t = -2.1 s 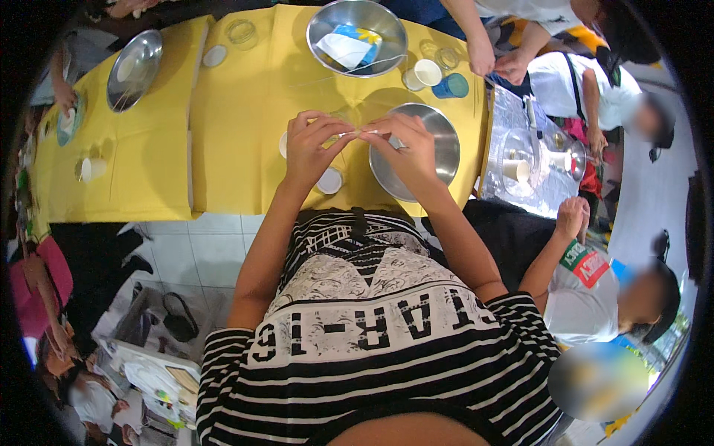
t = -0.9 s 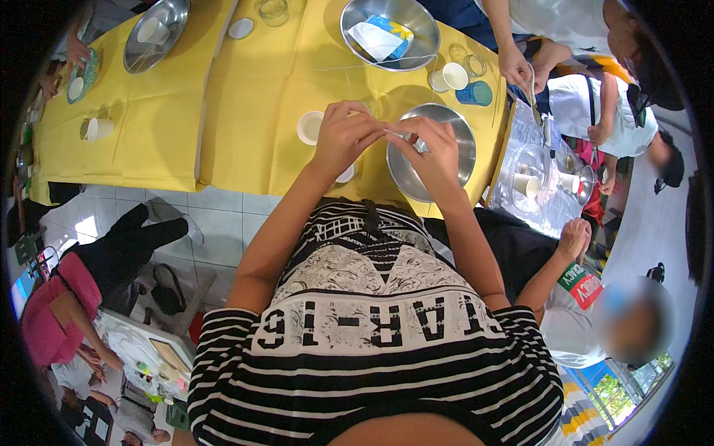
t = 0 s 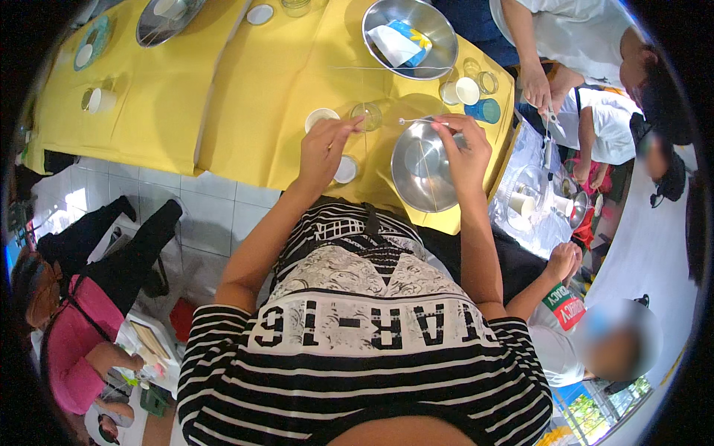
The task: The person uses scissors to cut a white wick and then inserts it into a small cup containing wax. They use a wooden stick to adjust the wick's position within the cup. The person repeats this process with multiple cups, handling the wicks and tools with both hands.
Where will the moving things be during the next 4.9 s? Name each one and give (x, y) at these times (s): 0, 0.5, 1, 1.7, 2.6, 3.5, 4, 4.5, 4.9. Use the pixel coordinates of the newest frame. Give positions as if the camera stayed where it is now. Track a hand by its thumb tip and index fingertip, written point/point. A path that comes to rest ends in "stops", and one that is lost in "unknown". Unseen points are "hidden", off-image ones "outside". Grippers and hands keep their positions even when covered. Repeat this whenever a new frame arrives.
white candle wick with metal tab: (424, 122) (398, 114) (376, 119) (374, 120) (383, 122) (406, 107) (400, 118) (396, 121) (396, 123)
thin wooden stick: (365, 138) (367, 128) (355, 134) (354, 137) (358, 139) (353, 74) (365, 79) (361, 91) (373, 97)
left hand: (356, 134)/(357, 117) (378, 149)/(359, 141) (364, 157)/(358, 160) (362, 162)/(354, 165) (364, 163)/(357, 165) (377, 112)/(372, 105) (378, 117)/(373, 108) (376, 121)/(371, 110) (375, 124)/(371, 109)
right hand: (432, 127)/(440, 123) (400, 116)/(404, 111) (378, 122)/(382, 117) (377, 125)/(380, 119) (389, 127)/(393, 124) (419, 115)/(423, 109) (412, 126)/(417, 119) (405, 128)/(411, 121) (405, 130)/(410, 123)

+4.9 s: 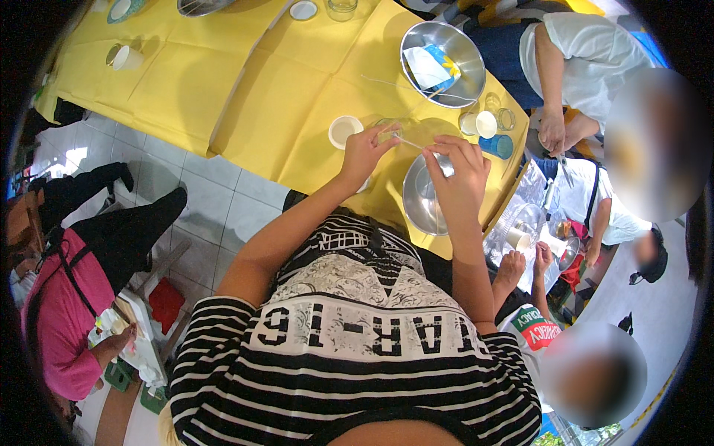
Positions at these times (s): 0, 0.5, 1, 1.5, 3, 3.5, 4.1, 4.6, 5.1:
white candle wick with metal tab: (418, 146) (418, 147) (419, 148) (433, 140) (396, 131) (397, 131) (395, 131) (401, 133) (417, 182)
thin wooden stick: (399, 116) (405, 117) (406, 118) (403, 101) (361, 101) (363, 99) (361, 100) (363, 99) (432, 169)
left hand: (397, 142)/(395, 127) (398, 143)/(397, 130) (401, 144)/(398, 132) (400, 144)/(395, 127) (361, 137)/(360, 141) (361, 137)/(359, 142) (359, 138)/(359, 142) (360, 138)/(358, 141) (398, 178)/(395, 181)

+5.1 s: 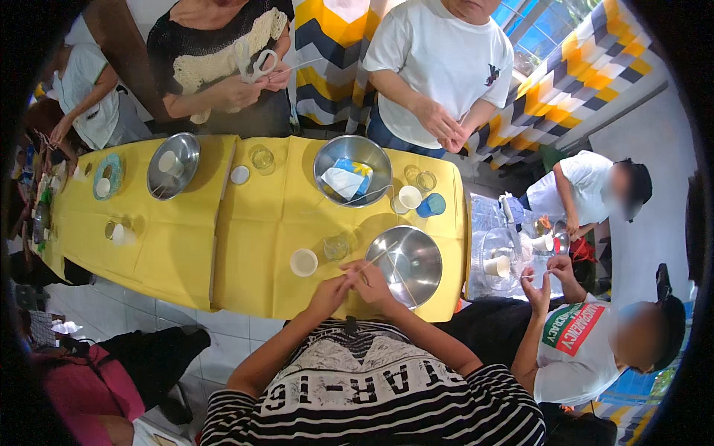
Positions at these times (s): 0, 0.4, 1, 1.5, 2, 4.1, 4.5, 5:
white candle wick with metal tab: (364, 278) (413, 274) (400, 290) (402, 283) (371, 242) (387, 238) (381, 233) (368, 213)
thin wooden stick: (373, 261) (441, 273) (435, 287) (436, 277) (409, 241) (457, 275) (448, 261) (436, 242)
left hand: (350, 281)/(351, 284) (327, 248)/(325, 229) (329, 240)/(328, 235) (367, 223)/(368, 212) (390, 250)/(392, 237) (375, 228)/(377, 221) (369, 220)/(372, 213) (375, 205)/(376, 199)
right hand: (355, 269)/(351, 266) (435, 267)/(414, 271) (421, 286)/(404, 290) (426, 272)/(407, 276) (386, 263)/(375, 252) (412, 276)/(416, 266) (411, 268)/(411, 253) (438, 256)/(430, 248)

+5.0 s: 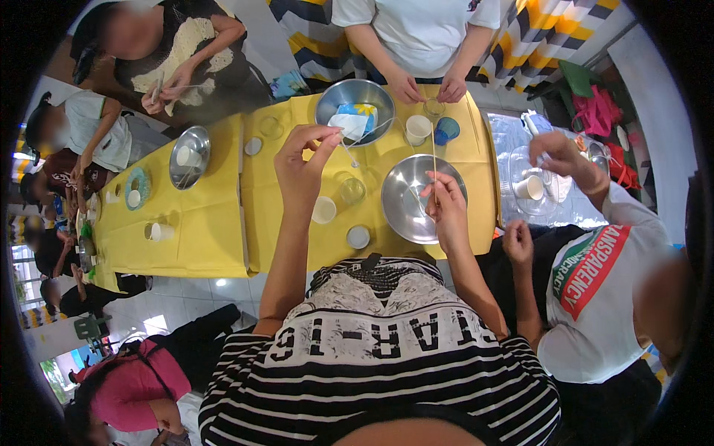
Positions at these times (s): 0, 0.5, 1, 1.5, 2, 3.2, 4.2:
white candle wick with metal tab: (347, 149) (366, 145) (395, 139) (458, 150) stops
thin wooden stick: (434, 167) (416, 193) (415, 196) (422, 206) (428, 209) (430, 204) (422, 208)
left hand: (336, 138)/(334, 132) (350, 131)/(348, 123) (381, 127)/(374, 101) (347, 123)/(354, 110) (357, 144)/(366, 128) (407, 154)/(399, 115) (431, 143)/(434, 133)
right hand: (438, 182)/(430, 176) (420, 208)/(414, 204) (421, 215)/(415, 211) (450, 202)/(440, 202) (444, 206)/(431, 207) (449, 200)/(435, 198) (432, 182)/(422, 185)

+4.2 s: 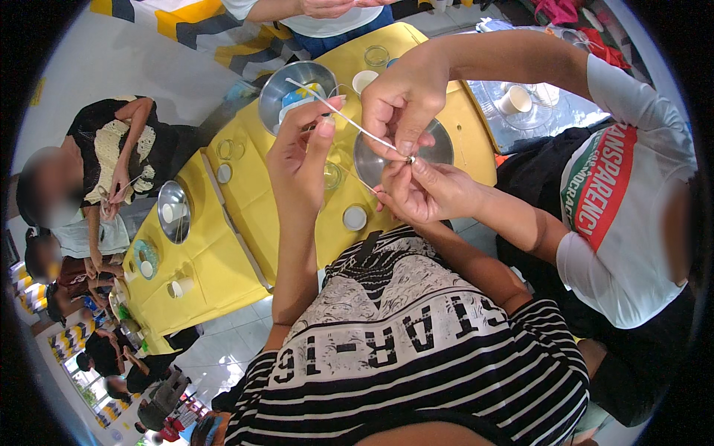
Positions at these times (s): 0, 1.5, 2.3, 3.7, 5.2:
white candle wick with metal tab: (348, 119) (348, 119) (341, 130) (323, 134) (251, 237)
thin wooden stick: (367, 186) hidden hidden (400, 155) (433, 266)
left hand: (326, 119)/(331, 103) (327, 117)/(326, 97) (343, 133)/(340, 124) (325, 137)/(324, 128) (232, 258)/(236, 226)
right hand: (367, 152)/(357, 162) (380, 161)/(374, 167) (388, 179)/(376, 175) (374, 175)/(372, 162) (343, 258)/(344, 233)

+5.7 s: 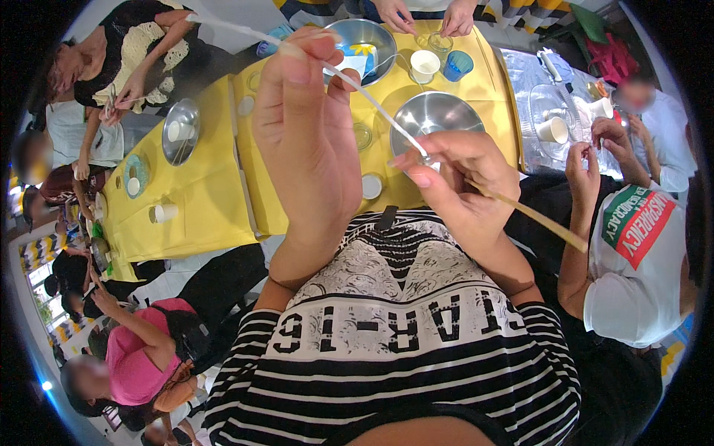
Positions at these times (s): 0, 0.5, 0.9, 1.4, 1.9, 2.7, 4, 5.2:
white candle wick with metal tab: (329, 68) (311, 83) (306, 92) (307, 88) (318, 83) (323, 129) (330, 107) (315, 126)
thin wooden stick: (519, 206) (513, 216) (507, 225) (503, 219) (506, 214) (417, 189) (468, 170) (467, 208)
left hand: (280, 74)/(307, 51) (257, 100)/(285, 65) (262, 110)/(284, 73) (273, 101)/(288, 70) (314, 131)/(340, 37) (382, 140)/(376, 129) (389, 132)/(388, 122) (319, 124)/(288, 82)
right hand: (401, 176)/(417, 139) (406, 178)/(414, 143) (399, 184)/(414, 147) (399, 180)/(412, 143) (403, 180)/(415, 146) (396, 167)/(404, 143) (403, 159)/(410, 132) (397, 166)/(413, 120)

